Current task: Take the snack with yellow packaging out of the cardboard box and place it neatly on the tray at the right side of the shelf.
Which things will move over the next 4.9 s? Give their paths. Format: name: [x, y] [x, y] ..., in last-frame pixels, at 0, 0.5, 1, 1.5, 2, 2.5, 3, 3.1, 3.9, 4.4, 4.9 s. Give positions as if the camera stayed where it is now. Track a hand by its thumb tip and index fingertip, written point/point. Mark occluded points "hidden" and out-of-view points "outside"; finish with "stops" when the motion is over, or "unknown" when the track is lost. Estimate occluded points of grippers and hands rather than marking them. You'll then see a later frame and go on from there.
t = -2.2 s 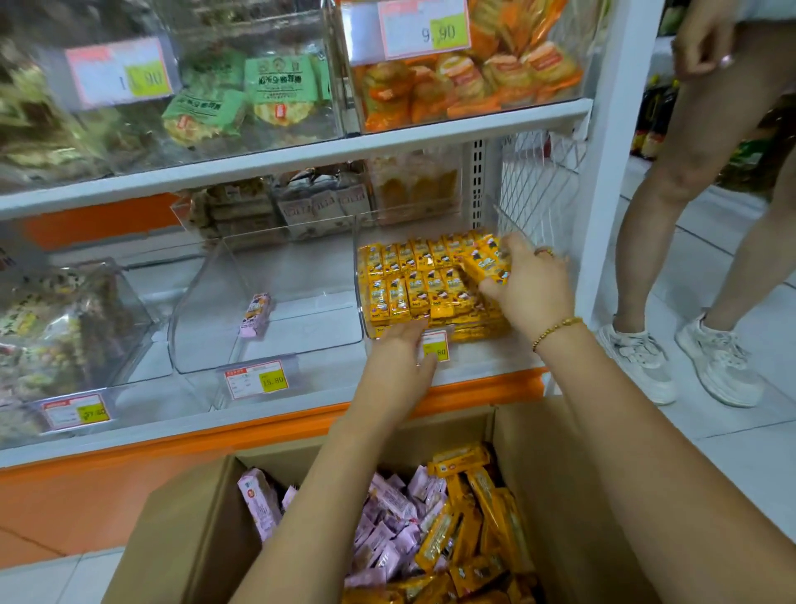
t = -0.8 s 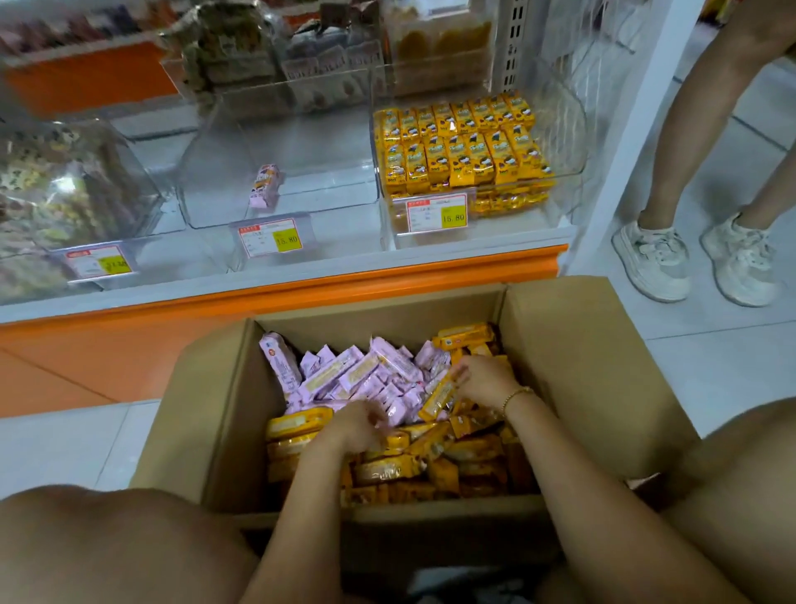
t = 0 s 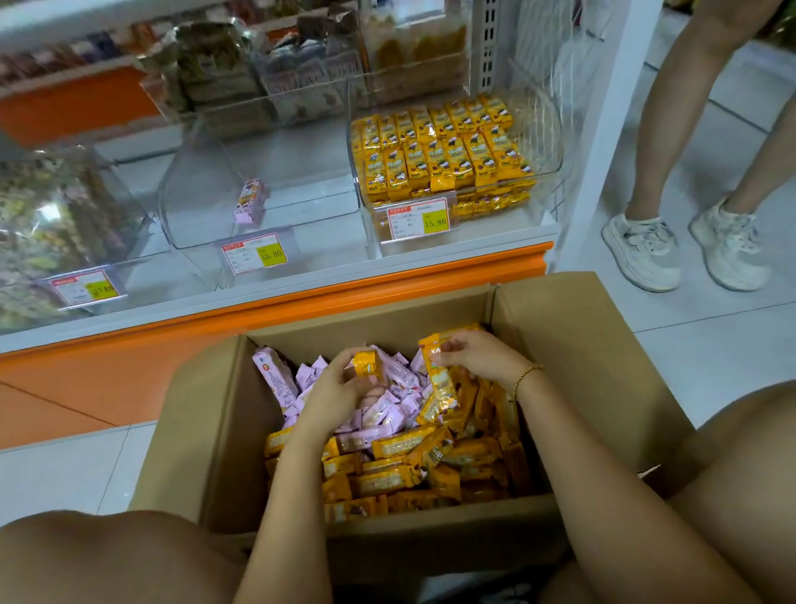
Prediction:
yellow snack packet: [367, 367] [399, 342] [399, 280] [446, 137] [424, 147] [424, 154] [424, 151] [415, 145] [368, 118] stops
yellow snack packet: [437, 366] [431, 331] [424, 267] [491, 112] [517, 112] [512, 119] [510, 137] [510, 133] [506, 96] stops
left hand: [374, 377]/[377, 355] [398, 357]/[394, 320] [429, 311]/[416, 285] [457, 162]/[464, 151] [431, 151]/[432, 170] [434, 154]/[436, 167] [432, 149]/[430, 166] [424, 146]/[412, 158] [365, 181]/[357, 159] [363, 185]/[353, 161] [363, 181]/[351, 162]
right hand: [428, 358]/[436, 356] [436, 310]/[429, 314] [429, 274]/[428, 260] [494, 144]/[493, 138] [535, 131]/[528, 129] [522, 141]/[514, 139] [496, 136]/[499, 141] [459, 123]/[461, 127] [359, 118]/[373, 129] [432, 185]/[405, 149] [414, 195]/[406, 153]

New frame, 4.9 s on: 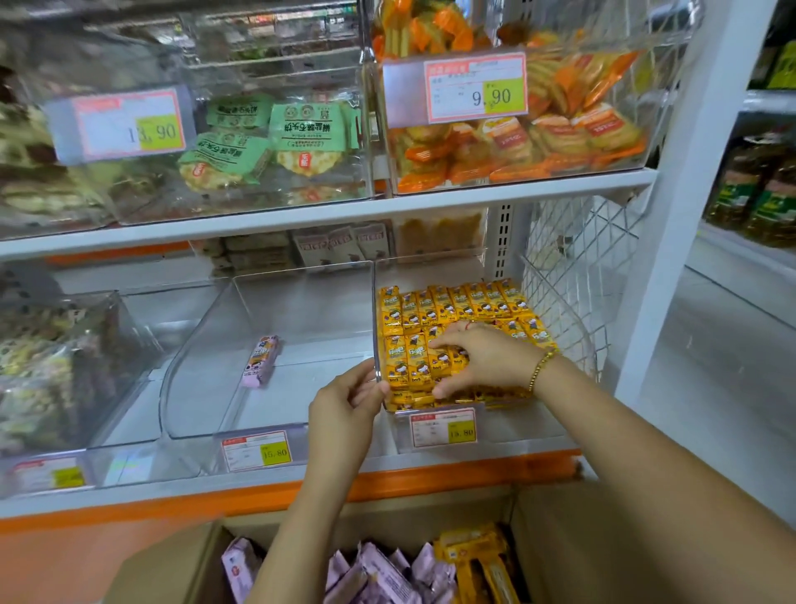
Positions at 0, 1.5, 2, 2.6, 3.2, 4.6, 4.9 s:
yellow snack packet: hidden hidden hidden hidden hidden [391, 579] [380, 549]
yellow snack packet: hidden hidden hidden hidden hidden [443, 523] [413, 504]
left hand: [382, 382]/[370, 357] [382, 428]/[374, 380] [380, 423]/[377, 379] [383, 423]/[376, 379] [374, 559]/outside [394, 577]/[413, 568] [379, 545]/[401, 524]
right hand: [433, 395]/[426, 343] [554, 351]/[543, 366] [485, 361]/[484, 377] [418, 390]/[402, 389] [428, 536]/[453, 546] [455, 569]/[449, 515] [442, 539]/[429, 526]

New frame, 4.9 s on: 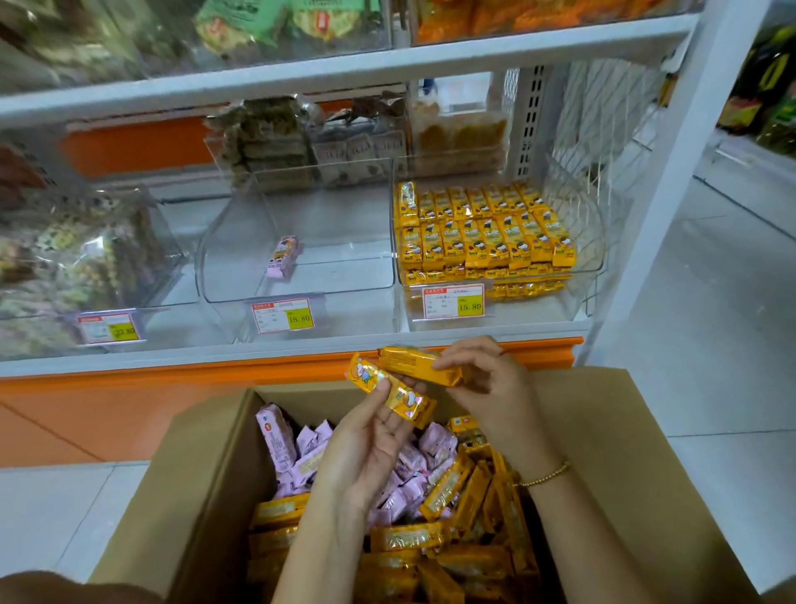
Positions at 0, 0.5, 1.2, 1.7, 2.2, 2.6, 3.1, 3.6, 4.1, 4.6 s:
yellow snack packet: [391, 390] [380, 344] [453, 183] [424, 192] stops
yellow snack packet: [420, 365] [406, 321] [477, 178] [442, 191] stops
yellow snack packet: [446, 487] [446, 487] [446, 487] [446, 487] [446, 487] [446, 487] [443, 485] [427, 444] [355, 404] [358, 392]
yellow snack packet: [471, 497] [471, 497] [471, 497] [471, 497] [471, 497] [471, 497] [462, 501] [441, 455] [380, 393] [397, 357]
left hand: [389, 384]/[410, 371] [397, 346]/[410, 329] [397, 236]/[382, 212] [391, 247]/[390, 219] [388, 265]/[392, 253] [381, 447]/[385, 462] [401, 522]/[394, 509] [418, 477]/[423, 512] [369, 408]/[379, 403] [348, 380]/[358, 375]
right hand: [445, 386]/[433, 366] [448, 354]/[431, 324] [455, 201]/[484, 205] [413, 218]/[444, 195] [427, 209]/[436, 210] [443, 444]/[433, 428] [475, 498]/[448, 461] [457, 474]/[438, 425] [397, 401]/[398, 390] [395, 375]/[399, 342]

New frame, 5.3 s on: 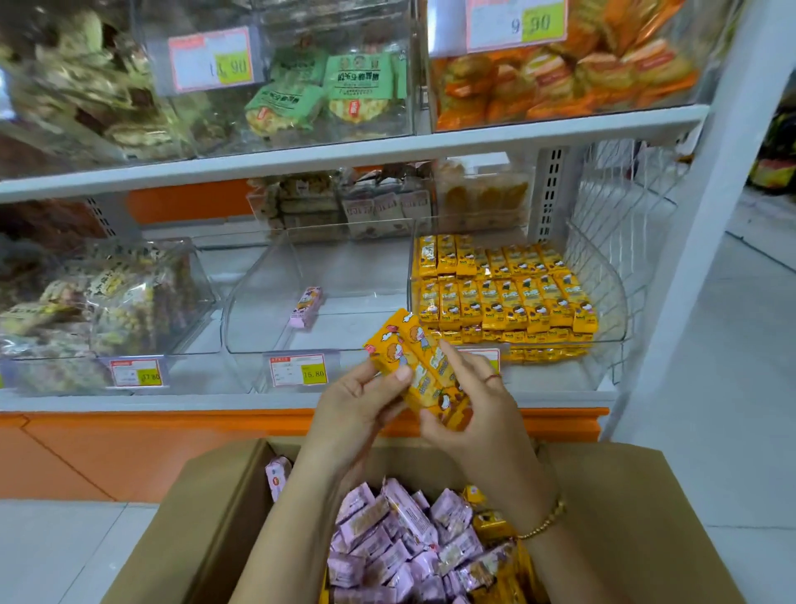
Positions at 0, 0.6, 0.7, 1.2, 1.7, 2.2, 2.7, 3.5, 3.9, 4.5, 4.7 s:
yellow snack packet: [398, 361] [507, 247] [497, 253] [483, 250] stops
yellow snack packet: [429, 364] [524, 240] [513, 245] [502, 249] stops
yellow snack packet: hidden hidden hidden hidden outside outside [414, 502] [432, 497] [413, 482] [422, 446] [436, 377]
yellow snack packet: hidden hidden hidden hidden hidden [507, 601] [482, 481] [471, 475] [450, 467] [451, 456] [456, 404]
left hand: [409, 372]/[420, 355] [411, 308]/[411, 289] [413, 308]/[412, 289] [404, 324]/[409, 304] [393, 549]/[393, 552] outside/[423, 595] [413, 500]/[428, 501] [449, 515]/[463, 481] [430, 508]/[445, 467] [438, 486]/[448, 452] [434, 410]/[456, 382]
right hand: [421, 410]/[436, 335] [500, 242]/[529, 249] [493, 246]/[518, 255] [486, 249]/[489, 261] [485, 547]/[476, 531] outside/[511, 581] [476, 446]/[485, 449] [457, 424]/[474, 443] [458, 452]/[445, 429] [463, 465]/[422, 384] [471, 420]/[452, 349]

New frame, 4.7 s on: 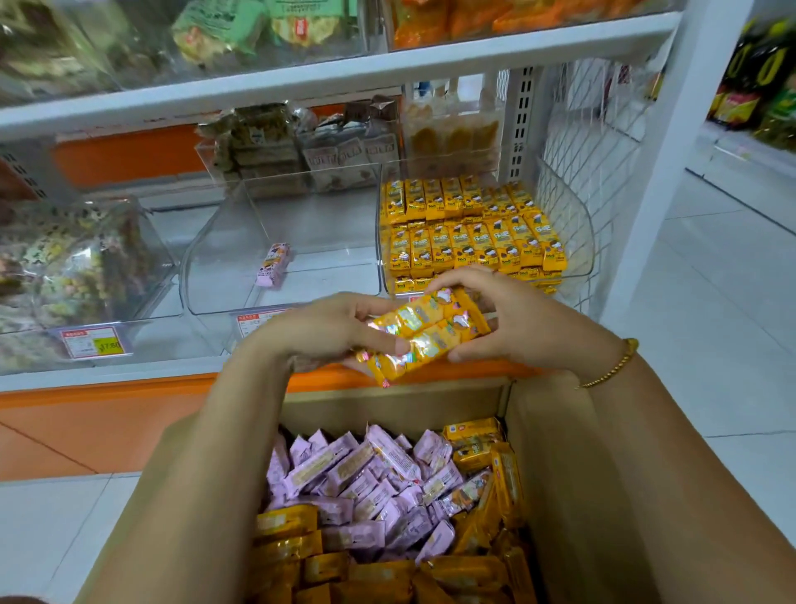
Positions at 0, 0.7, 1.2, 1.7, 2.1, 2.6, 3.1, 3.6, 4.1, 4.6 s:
yellow snack packet: [408, 320] [504, 172] [491, 185] stops
yellow snack packet: [429, 345] [524, 169] [510, 180] [511, 187] stops
yellow snack packet: hidden hidden hidden hidden hidden [277, 538] [344, 409] [336, 406] [343, 397] [341, 346]
yellow snack packet: hidden hidden hidden hidden hidden [384, 563] [401, 378] [351, 373] [351, 353] [360, 317]
left hand: [407, 352]/[429, 324] [386, 228]/[382, 215] [388, 225]/[382, 209] [363, 341]/[364, 358] [319, 493]/[313, 491] [277, 517]/[291, 500] [344, 425]/[336, 413] [322, 395]/[340, 380] [357, 400]/[359, 372] [356, 344]/[360, 321]
right hand: [445, 359]/[424, 291] [502, 172]/[552, 167] [482, 195]/[504, 203] [425, 301]/[450, 296] [393, 506]/[406, 513] [383, 565]/[405, 562] [407, 392]/[408, 370] [368, 402]/[361, 366] [370, 385]/[372, 350] [385, 355]/[384, 324]

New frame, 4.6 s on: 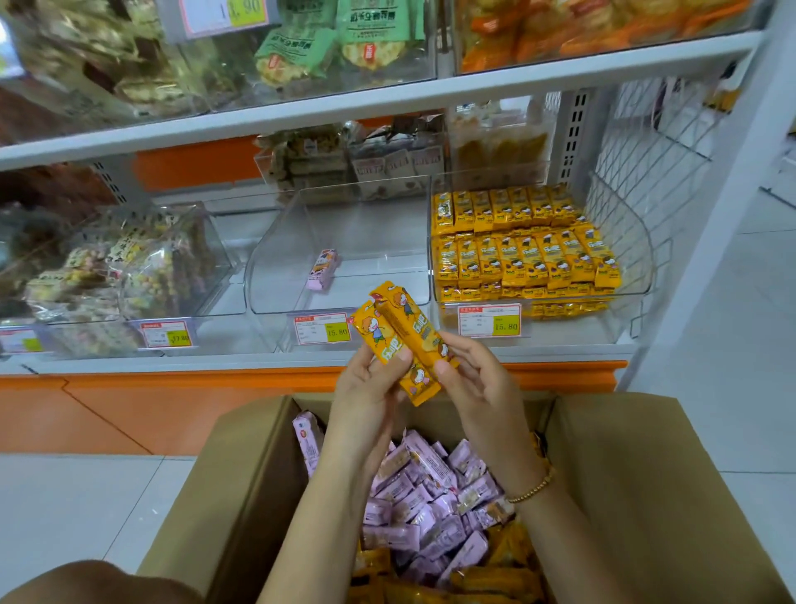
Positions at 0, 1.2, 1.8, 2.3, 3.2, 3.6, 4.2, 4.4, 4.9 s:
yellow snack packet: [393, 352] [447, 242] stops
yellow snack packet: [413, 326] [468, 239] stops
yellow snack packet: hidden hidden hidden [328, 558] [401, 416] [398, 404] [403, 391] [396, 363] [477, 252]
yellow snack packet: hidden hidden [496, 574] [492, 584] [436, 427] [435, 404] [416, 363] [417, 338] [505, 243]
left hand: [409, 352]/[412, 329] [440, 292]/[432, 258] [356, 453]/[346, 472] [344, 537]/[360, 512] [385, 436]/[379, 417] [405, 457]/[411, 404] [423, 405]/[428, 389] [415, 376]/[419, 354] [446, 274]/[441, 268]
right hand: [436, 364]/[436, 334] [451, 259]/[469, 230] [433, 468]/[439, 469] [482, 598]/[495, 564] [436, 439]/[426, 432] [439, 414]/[419, 402] [422, 389]/[448, 374] [436, 376]/[432, 346] [487, 291]/[512, 248]

